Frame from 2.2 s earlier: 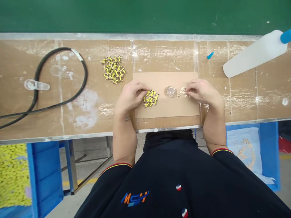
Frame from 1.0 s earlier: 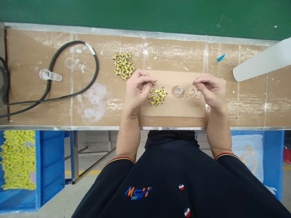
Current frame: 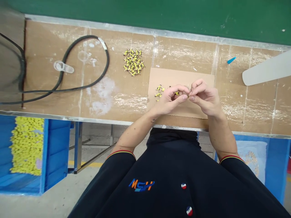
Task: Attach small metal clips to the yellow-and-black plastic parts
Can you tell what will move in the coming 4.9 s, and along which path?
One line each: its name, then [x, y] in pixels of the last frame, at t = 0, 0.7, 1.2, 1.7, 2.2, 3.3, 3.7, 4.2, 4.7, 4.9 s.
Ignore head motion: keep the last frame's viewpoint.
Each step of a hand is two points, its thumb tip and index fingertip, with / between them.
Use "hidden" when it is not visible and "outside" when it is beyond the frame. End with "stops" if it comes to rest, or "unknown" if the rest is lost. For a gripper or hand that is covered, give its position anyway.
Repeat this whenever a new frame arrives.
yellow-and-black plastic part: [177, 93] [173, 86] [167, 82] [169, 81] [179, 88] [183, 97] [183, 97] [183, 98] stops
small pale metal clip: [189, 95] [189, 92] [188, 92] [187, 93] [194, 91] [185, 94] [185, 94] hidden hidden hidden
left hand: [190, 97]/[187, 97] [176, 83]/[177, 83] [169, 80]/[170, 78] [169, 78]/[171, 80] [182, 91]/[176, 88] [187, 96]/[185, 93] [187, 95]/[185, 93] [187, 96]/[184, 93] [187, 98]/[185, 95] [187, 98]/[186, 95]
right hand: [187, 99]/[189, 98] [190, 93]/[189, 94] [190, 93]/[188, 95] [190, 94]/[188, 95] [194, 92]/[195, 94] [187, 97]/[185, 99] [187, 96]/[184, 99] [186, 96]/[183, 100] [186, 99]/[183, 101] [185, 100]/[183, 102]

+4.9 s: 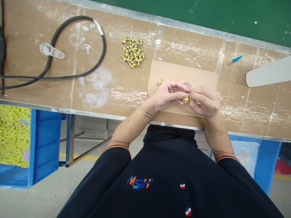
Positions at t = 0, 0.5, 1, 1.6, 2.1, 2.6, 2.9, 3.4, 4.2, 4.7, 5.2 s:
left hand: [190, 96]/[188, 93] [191, 97]/[188, 93] [191, 97]/[187, 94] [188, 100]/[184, 97] [187, 95]/[184, 92] [185, 93]/[183, 92] [143, 59]/[142, 58] [154, 75]/[158, 69] [161, 82]/[166, 78] [157, 73]/[162, 70] [157, 86]/[161, 82]
right hand: [188, 98]/[185, 99] [190, 95]/[187, 99] [189, 95]/[187, 99] [185, 101]/[188, 97] [184, 101]/[189, 100] [183, 101]/[186, 96] [194, 90]/[199, 84] [204, 87]/[202, 86] [199, 91]/[198, 94] [205, 87]/[205, 89] [210, 81]/[204, 81]

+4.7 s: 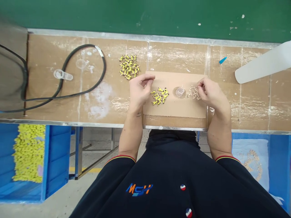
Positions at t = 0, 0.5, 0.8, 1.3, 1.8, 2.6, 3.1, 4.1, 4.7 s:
yellow-and-black plastic part: hidden hidden hidden hidden hidden hidden [158, 82] [179, 92] [179, 96]
small pale metal clip: hidden hidden hidden [196, 81] [180, 94] [184, 91] [182, 92] [186, 89] [180, 92]
left hand: [151, 81]/[155, 78] [153, 93]/[156, 89] [153, 91]/[158, 87] [163, 85]/[158, 84] [179, 92]/[178, 94] [156, 75]/[158, 74] [160, 78]/[159, 79] [181, 91]/[177, 88] [178, 94]/[179, 91]
right hand: [198, 88]/[197, 90] [200, 82]/[194, 83] [202, 79]/[196, 77] [195, 85]/[196, 82] [180, 97]/[181, 95] [185, 91]/[183, 93] [182, 93]/[182, 95] [187, 89]/[185, 89] [181, 94]/[179, 95]

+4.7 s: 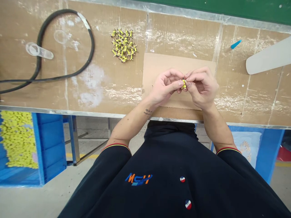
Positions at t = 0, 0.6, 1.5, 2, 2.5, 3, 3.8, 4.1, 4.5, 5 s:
left hand: [183, 83]/[183, 80] [185, 84]/[182, 81] [186, 87]/[184, 84] [185, 88]/[185, 85] [183, 87]/[186, 86] [184, 87]/[185, 82] [182, 86]/[185, 81] [181, 85]/[184, 82] [131, 50]/[131, 50] [144, 64]/[143, 61]
right hand: [186, 83]/[184, 83] [186, 83]/[183, 85] [183, 83]/[186, 86] [183, 85]/[186, 86] [182, 85]/[185, 86] [182, 83]/[185, 84] [185, 89]/[187, 87] [183, 89]/[184, 90] [197, 79]/[200, 69] [205, 80]/[202, 79]

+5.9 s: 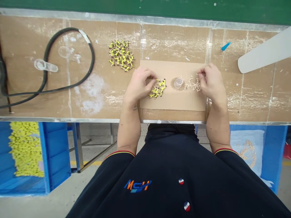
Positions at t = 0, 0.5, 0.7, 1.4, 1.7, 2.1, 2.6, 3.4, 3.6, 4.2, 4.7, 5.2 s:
yellow-and-black plastic part: hidden hidden [169, 86] [170, 86] [168, 80] [164, 72] [165, 74] [179, 86] [178, 85] [179, 84] [179, 86] [180, 87]
small pale metal clip: hidden hidden [192, 77] [178, 88] [182, 83] [180, 84] [180, 84] [180, 83] [180, 83] hidden hidden hidden
left hand: [155, 82]/[156, 81] [164, 80]/[169, 85] [175, 86]/[178, 87] [179, 89]/[177, 91] [166, 75]/[172, 74] [165, 76]/[163, 66] [166, 76]/[164, 69] [180, 87]/[178, 82] [180, 89]/[179, 82] [179, 89]/[179, 84] [179, 90]/[179, 89] [180, 91]/[181, 86]
right hand: [196, 73]/[197, 75] [201, 71]/[194, 65] [192, 79]/[189, 75] [177, 90]/[177, 89] [183, 83]/[181, 85] [181, 84]/[180, 87] [181, 84]/[180, 87] [180, 85]/[181, 86] [179, 84]/[181, 87] [179, 84]/[180, 87] [177, 86]/[180, 89] [176, 87]/[181, 88]

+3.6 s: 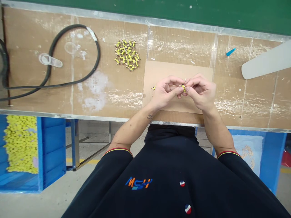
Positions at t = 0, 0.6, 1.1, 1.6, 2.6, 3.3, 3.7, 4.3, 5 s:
left hand: [185, 91]/[184, 85] [184, 92]/[184, 87] [183, 93]/[184, 91] [184, 93]/[185, 89] [118, 53]/[111, 58] [128, 60]/[123, 59] [167, 82]/[166, 78] [168, 78]/[166, 78] [185, 90]/[185, 90]
right hand: [185, 87]/[185, 89] [184, 87]/[185, 90] [183, 88]/[184, 91] [181, 89]/[185, 90] [205, 75]/[204, 76] [195, 82]/[193, 84] [198, 81]/[195, 82] [202, 74]/[199, 77] [183, 90]/[188, 83]

